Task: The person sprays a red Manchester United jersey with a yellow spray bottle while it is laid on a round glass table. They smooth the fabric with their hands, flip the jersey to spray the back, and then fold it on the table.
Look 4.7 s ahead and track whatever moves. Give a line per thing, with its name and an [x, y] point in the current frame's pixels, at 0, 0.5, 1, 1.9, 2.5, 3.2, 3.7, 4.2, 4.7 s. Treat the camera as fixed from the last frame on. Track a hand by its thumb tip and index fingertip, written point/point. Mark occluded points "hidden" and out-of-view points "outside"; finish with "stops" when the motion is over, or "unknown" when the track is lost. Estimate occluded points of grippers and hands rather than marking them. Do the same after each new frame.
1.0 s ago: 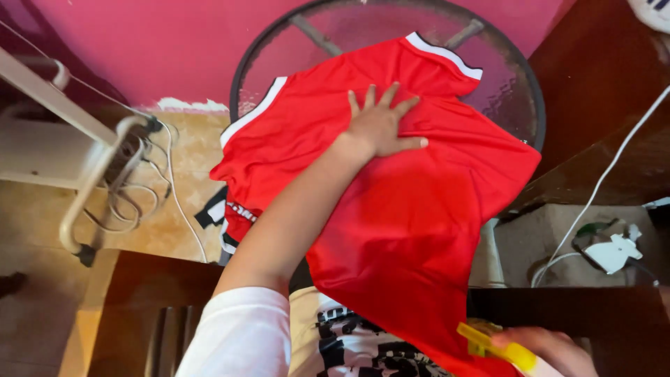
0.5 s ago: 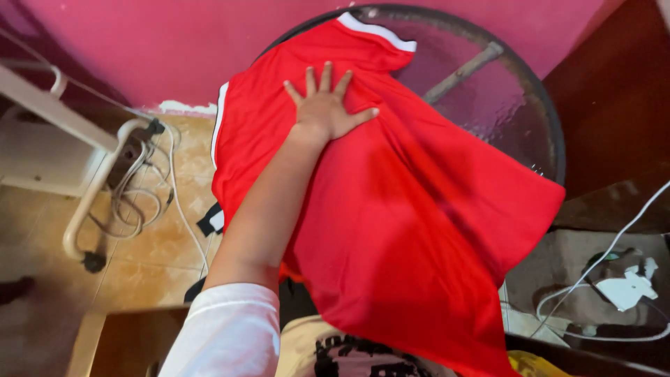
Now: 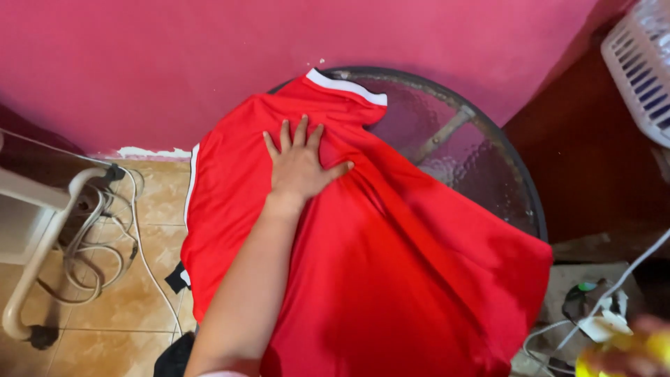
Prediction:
red jersey with white trim: [361, 246] [359, 236] [360, 230] [374, 225] [382, 225] [373, 242] [371, 264] [377, 290] [382, 302]
yellow spray bottle: [506, 286] [475, 107] [465, 105] stops
left hand: [351, 163]/[320, 125] [354, 163]/[319, 122] [354, 162]/[329, 120] [375, 166]/[348, 101] [366, 127]/[351, 102] outside/[209, 365] [291, 363]/[284, 352] outside/[200, 358] outside

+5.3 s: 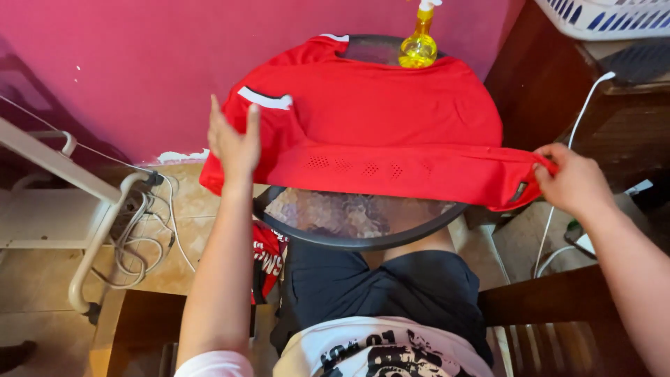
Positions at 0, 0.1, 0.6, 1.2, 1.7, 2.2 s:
red jersey with white trim: [366, 124] [373, 122] [372, 123] [351, 119] [352, 121] [342, 137]
left hand: [249, 107]/[208, 99] [223, 127]/[203, 118] [200, 137]/[200, 143] [206, 160]/[213, 177] [203, 147]/[199, 154] [208, 189]/[213, 187]
right hand: [542, 167]/[537, 159] [545, 166]/[540, 156] [562, 149]/[576, 136] [439, 174]/[437, 154] [330, 197]/[327, 170] [339, 185]/[349, 170]

